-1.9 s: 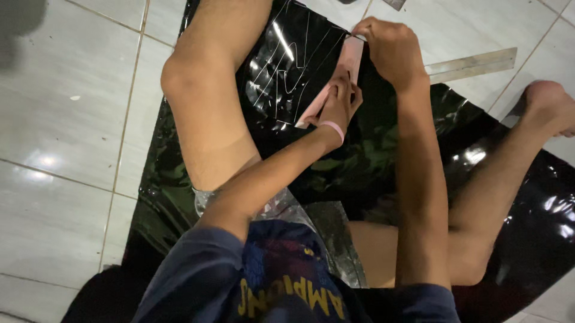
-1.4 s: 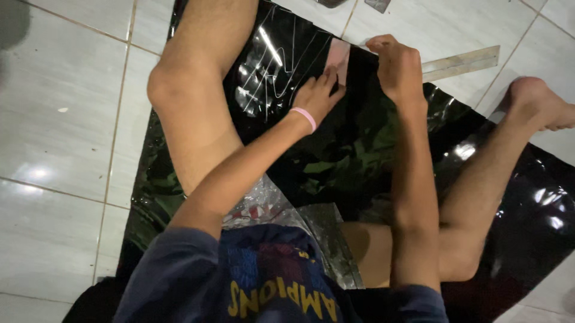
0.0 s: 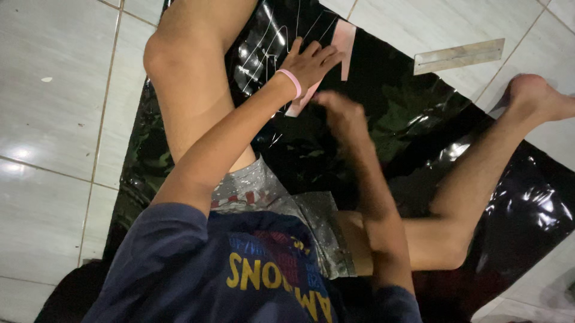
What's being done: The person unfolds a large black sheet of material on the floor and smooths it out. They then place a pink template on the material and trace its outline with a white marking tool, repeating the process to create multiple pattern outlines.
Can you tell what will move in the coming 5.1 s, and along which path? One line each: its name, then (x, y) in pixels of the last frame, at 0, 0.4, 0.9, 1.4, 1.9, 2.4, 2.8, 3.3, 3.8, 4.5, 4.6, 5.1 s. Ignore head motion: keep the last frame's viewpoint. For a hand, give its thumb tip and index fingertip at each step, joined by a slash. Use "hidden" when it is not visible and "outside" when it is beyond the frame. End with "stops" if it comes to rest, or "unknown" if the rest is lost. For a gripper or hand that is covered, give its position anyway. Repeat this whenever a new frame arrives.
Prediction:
pink Y-shaped template: (329, 65) (329, 65) (327, 63) (322, 69) (341, 114) (341, 93) stops
thin white marking tool: (314, 100) (351, 81) (359, 83) (404, 117) hidden hidden hidden hidden hidden hidden hidden hidden
left hand: (295, 103)/(343, 53) (293, 107)/(345, 60) (300, 87)/(345, 62) (311, 70)/(304, 54) (313, 136)/(313, 106) (306, 133)/(315, 103) (303, 135)/(314, 103) (304, 135)/(313, 102) (304, 134)/(313, 102) (305, 133)/(313, 102) (305, 132)/(313, 102) (320, 118)/(319, 98)
right hand: (331, 103)/(320, 95) (361, 86)/(355, 81) (370, 88)/(364, 84) (414, 123)/(407, 122) (332, 129)/(370, 90) (334, 108)/(363, 64) stops

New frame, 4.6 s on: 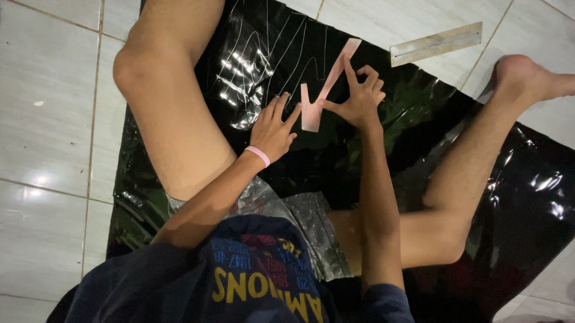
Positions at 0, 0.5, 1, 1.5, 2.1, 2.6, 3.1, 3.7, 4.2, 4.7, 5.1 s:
thin white marking tool: hidden hidden (317, 72) (309, 129) (316, 85) (329, 98) (359, 40) hidden hidden hidden hidden
left hand: (294, 135)/(299, 104) (308, 119)/(304, 100) (314, 119)/(325, 95) (330, 132)/(341, 116) (316, 119)/(320, 106) (302, 119)/(314, 98) (327, 108)/(333, 86) (301, 120)/(317, 82) (304, 130)/(325, 82) (306, 129)/(308, 78) (306, 127)/(321, 82)
right hand: (319, 110)/(344, 60) (320, 108)/(345, 61) (343, 85)/(337, 76) (322, 128)/(312, 125) (334, 88)/(320, 81) (348, 108)/(332, 99) (372, 42)/(363, 38) (362, 87)/(363, 81) (316, 127)/(342, 82) stops

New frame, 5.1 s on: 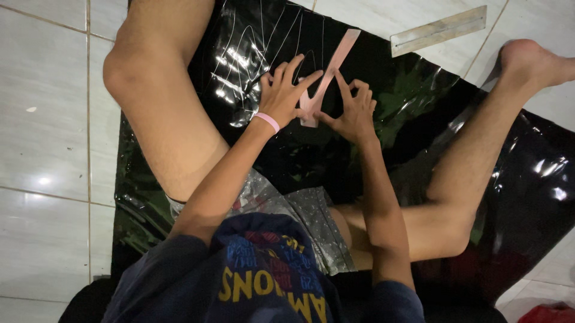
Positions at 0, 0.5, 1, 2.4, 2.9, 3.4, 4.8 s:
pink Y-shaped template: (323, 84) (323, 84) (323, 84) (326, 81) (326, 84) (324, 83) (296, 68)
thin white marking tool: hidden hidden hidden (356, 31) (371, 35) (322, 130) hidden
left hand: (305, 120)/(319, 73) (304, 120)/(324, 78) (304, 120)/(324, 77) (322, 96)/(338, 71) (314, 101)/(336, 68) (301, 119)/(334, 62) (300, 107)/(302, 72)
right hand: (315, 119)/(337, 72) (316, 120)/(338, 73) (315, 120)/(337, 72) (373, 32)/(361, 30) (388, 39)/(377, 36) (336, 146)/(327, 135) (373, 81)/(376, 65)

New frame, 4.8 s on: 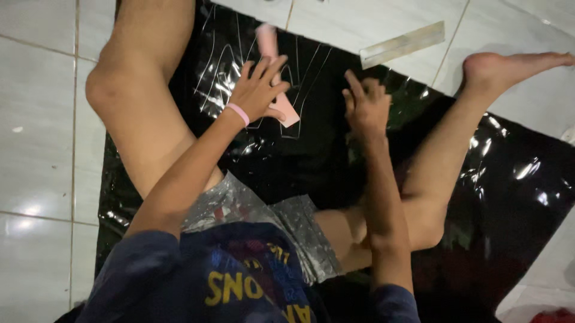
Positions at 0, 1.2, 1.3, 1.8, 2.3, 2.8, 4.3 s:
pink Y-shaped template: (277, 84) (329, 87) (330, 87) (328, 90) stops
left hand: (283, 121)/(283, 88) (304, 131)/(323, 90) (303, 133)/(323, 91) (301, 136)/(325, 93) (300, 138)/(325, 93) (300, 137)/(326, 93) (318, 128)/(350, 94)
right hand: (349, 94)/(350, 79) (313, 126)/(350, 87) (314, 127)/(351, 87) (313, 133)/(351, 91) (312, 133)/(349, 93) (312, 133)/(350, 92) (394, 93)/(398, 93)

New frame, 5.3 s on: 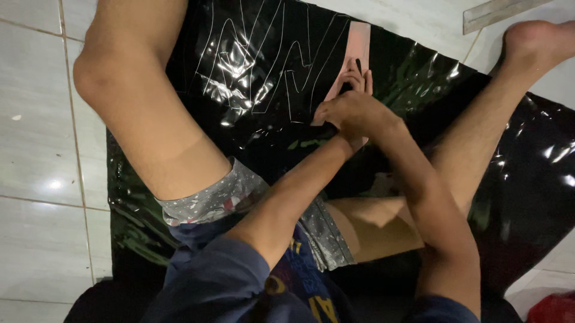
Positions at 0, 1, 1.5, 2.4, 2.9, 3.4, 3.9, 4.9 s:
pink Y-shaped template: (347, 68) (342, 67) (341, 66) (341, 66) (340, 66) (341, 66) (338, 62) (365, 98)
thin white marking tool: (316, 122) (381, 28) (340, 118) (332, 125) (360, 55) (372, 80) (385, 75) (408, 92)
left hand: (331, 115)/(370, 88) (330, 93)/(360, 66) (311, 119)/(360, 68) (312, 116)/(360, 68) (311, 110)/(350, 48) (323, 98)/(362, 66) (320, 88)/(361, 60) (320, 98)/(319, 79)
right hand: (339, 112)/(324, 109) (398, 32)/(388, 28) (362, 131)/(350, 118) (343, 132)/(336, 125) (375, 64)/(365, 59) (385, 85)/(378, 81) (399, 81)/(395, 75) (362, 111)/(386, 71)

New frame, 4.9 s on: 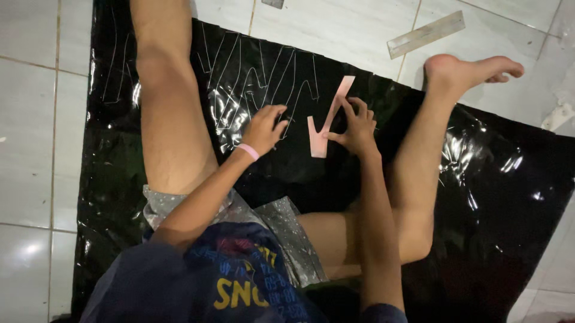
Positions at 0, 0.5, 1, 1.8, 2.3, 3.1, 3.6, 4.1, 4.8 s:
thin white marking tool: (362, 116) (372, 123) (371, 123) (373, 122) (373, 123) (374, 122) (340, 135) (306, 148) (315, 109)
left hand: (286, 125)/(284, 108) (289, 140)/(294, 125) (288, 142)/(297, 128) (289, 143)/(299, 128) (290, 142)/(299, 127) (305, 142)/(305, 122) (325, 137)/(319, 113) (352, 151)/(348, 129) (315, 135)/(313, 124)
right hand: (326, 136)/(341, 100) (316, 134)/(333, 93) (316, 138)/(334, 96) (316, 138)/(332, 95) (315, 138)/(333, 95) (319, 136)/(334, 94) (326, 132)/(321, 125) (315, 148)/(312, 145) (329, 111)/(321, 108)

